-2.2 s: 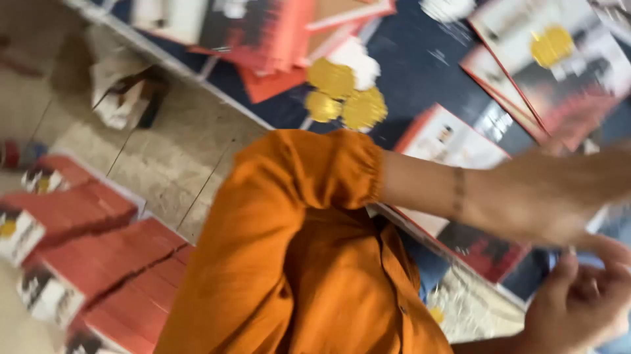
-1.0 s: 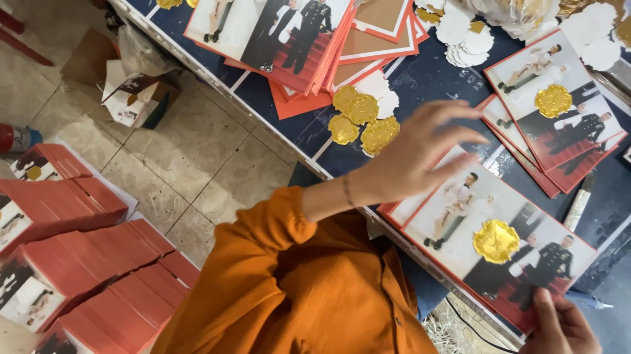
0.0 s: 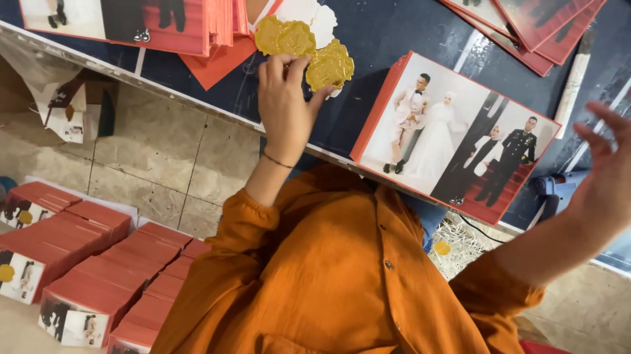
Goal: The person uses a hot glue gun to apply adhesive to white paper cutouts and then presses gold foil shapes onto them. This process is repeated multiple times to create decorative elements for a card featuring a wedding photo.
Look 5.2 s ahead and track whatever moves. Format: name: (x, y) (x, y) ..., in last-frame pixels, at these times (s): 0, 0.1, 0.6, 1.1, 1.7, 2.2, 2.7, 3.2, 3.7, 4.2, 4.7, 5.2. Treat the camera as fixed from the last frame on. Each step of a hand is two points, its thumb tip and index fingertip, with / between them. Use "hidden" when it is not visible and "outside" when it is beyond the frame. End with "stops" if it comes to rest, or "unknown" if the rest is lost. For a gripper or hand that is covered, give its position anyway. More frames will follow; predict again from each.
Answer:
blue hot glue gun: (557, 192) (557, 192) (557, 192) (557, 192) (557, 192) (557, 192) (557, 192) (557, 192) outside (534, 224) (518, 213) (504, 209)
gold foil seal with white back: (329, 67) (326, 75) (331, 89) (391, 144) (466, 125) (489, 140) (509, 151) (478, 122) (472, 122) (490, 142) (481, 151) (475, 137)
left hand: (334, 82)/(308, 60) (332, 82)/(308, 64) (318, 90)/(310, 86) (378, 163)/(368, 145) (376, 102)/(376, 86) (479, 170)/(483, 140) (479, 152)/(482, 148) (454, 123)/(444, 121) (453, 124)/(441, 127) (469, 148)/(456, 144) (461, 153)/(458, 150) (453, 140)/(444, 138)
right hand: (626, 125)/outside (624, 136)/outside (532, 137)/(524, 125) (404, 136)/(422, 128) (476, 124)/(476, 134) (513, 157)/(480, 168) (576, 207)/(546, 165) (545, 208)/(587, 201) (600, 226)/(624, 204) (516, 229)/(513, 214) (498, 209)/(507, 216) (484, 211)/(503, 226)

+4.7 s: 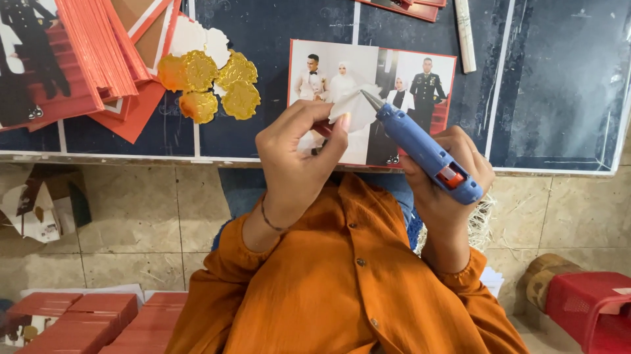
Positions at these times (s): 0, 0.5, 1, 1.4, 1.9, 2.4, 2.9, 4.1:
blue hot glue gun: (426, 152) (416, 154) (421, 144) (428, 152) (516, 99) (504, 100) stops
gold foil seal with white back: (355, 108) (341, 97) (343, 105) (339, 97) (341, 92) (355, 95) (352, 94) (375, 104)
left hand: (343, 116)/(342, 115) (327, 108)/(324, 109) (333, 116)/(329, 111) (324, 107)/(321, 106) (329, 104)/(324, 99) (336, 110)/(333, 104) (360, 112)/(332, 99) (357, 104)/(343, 115)
right hand: (405, 156)/(425, 160) (398, 163)/(428, 171) (401, 148)/(432, 162) (412, 151)/(443, 172) (500, 119)/(521, 109) (422, 113)/(432, 103) (373, 103)/(379, 106) (389, 110)/(399, 122)

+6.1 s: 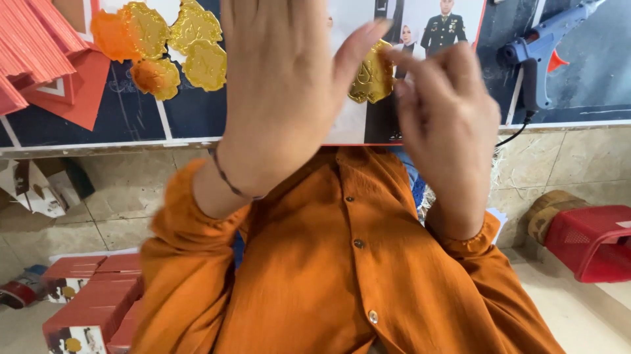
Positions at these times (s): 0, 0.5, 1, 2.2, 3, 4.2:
gold foil seal with white back: (205, 65) (205, 65) (205, 65) (194, 89) (362, 79) (366, 89)
gold foil seal with white back: hidden hidden hidden hidden (256, 76) (156, 40)
right hand: (416, 74)/(399, 46) (493, 66)/(511, 52) (460, 72)/(473, 72) outside (374, 88)/(380, 107) (545, 63)/(594, 39)

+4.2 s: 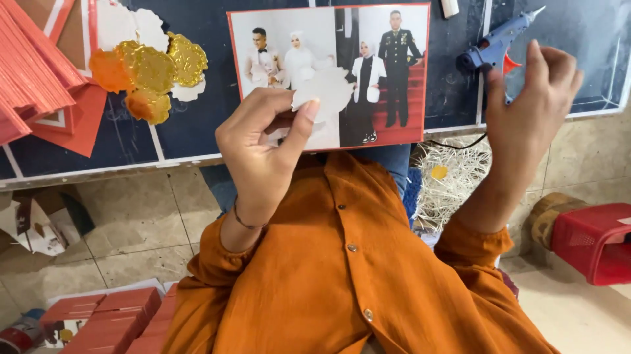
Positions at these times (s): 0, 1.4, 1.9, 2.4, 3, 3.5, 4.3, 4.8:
blue hot glue gun: (498, 44) (404, 141) (399, 150) (403, 130) (424, 118) (494, 41) (476, 58) (476, 58)
gold foil seal with white back: (323, 93) (316, 107) (296, 95) (306, 103) (290, 87) (290, 74) (327, 88) (354, 59)
left hand: (312, 104)/(305, 117) (309, 122)/(302, 117) (285, 108)/(278, 113) (296, 117)/(289, 113) (280, 100)/(273, 103) (281, 91)/(273, 86) (315, 93)/(304, 84) (309, 93)/(302, 87)
right hand: (496, 67)/(532, 43) (380, 153)/(406, 143) (377, 160)/(412, 156) (375, 134)/(415, 136) (397, 132)/(427, 118) (472, 71)/(499, 56) (315, 115)/(317, 104) (376, 72)/(386, 72)

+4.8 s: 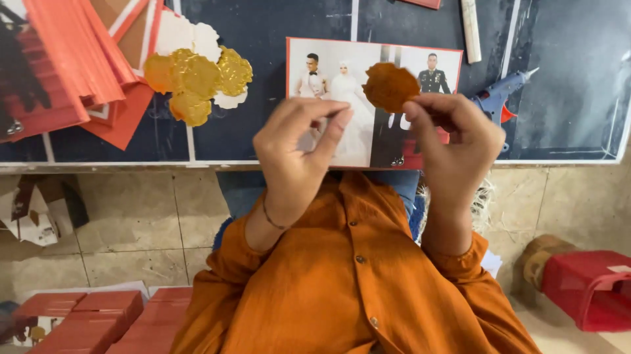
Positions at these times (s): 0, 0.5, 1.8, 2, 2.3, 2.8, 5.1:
wedding photo card: (373, 103) (373, 103) (373, 103) (373, 103) (373, 103) (373, 103) (387, 103)
gold foil seal with white back: (390, 88) (382, 105) (376, 109) (375, 110) (374, 110) (373, 110) (390, 107)
left hand: (352, 113)/(346, 107) (359, 107)/(350, 107) (360, 103)/(345, 113) stops
right hand: (409, 102)/(418, 102) (402, 110)/(403, 114) (390, 112)/(398, 124) (389, 112)/(398, 125) (388, 114)/(397, 125) (387, 115)/(398, 129) (446, 115)/(456, 114)

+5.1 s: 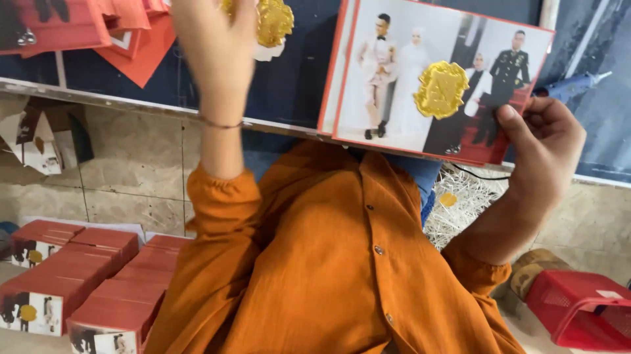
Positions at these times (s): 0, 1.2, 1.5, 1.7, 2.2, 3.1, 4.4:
blue hot glue gun: (572, 88) (572, 88) (572, 88) (572, 88) (560, 96) (504, 163) (499, 153)
gold foil seal with white back: hidden (421, 88) (456, 81) (447, 93) (438, 96) (441, 102) (417, 82)
right hand: (503, 108)/(514, 109) (429, 94)/(432, 99) (444, 103)/(453, 104) (463, 128)/(466, 102) (536, 127)/(565, 113) (479, 163)/(503, 163) (471, 155)/(504, 166)

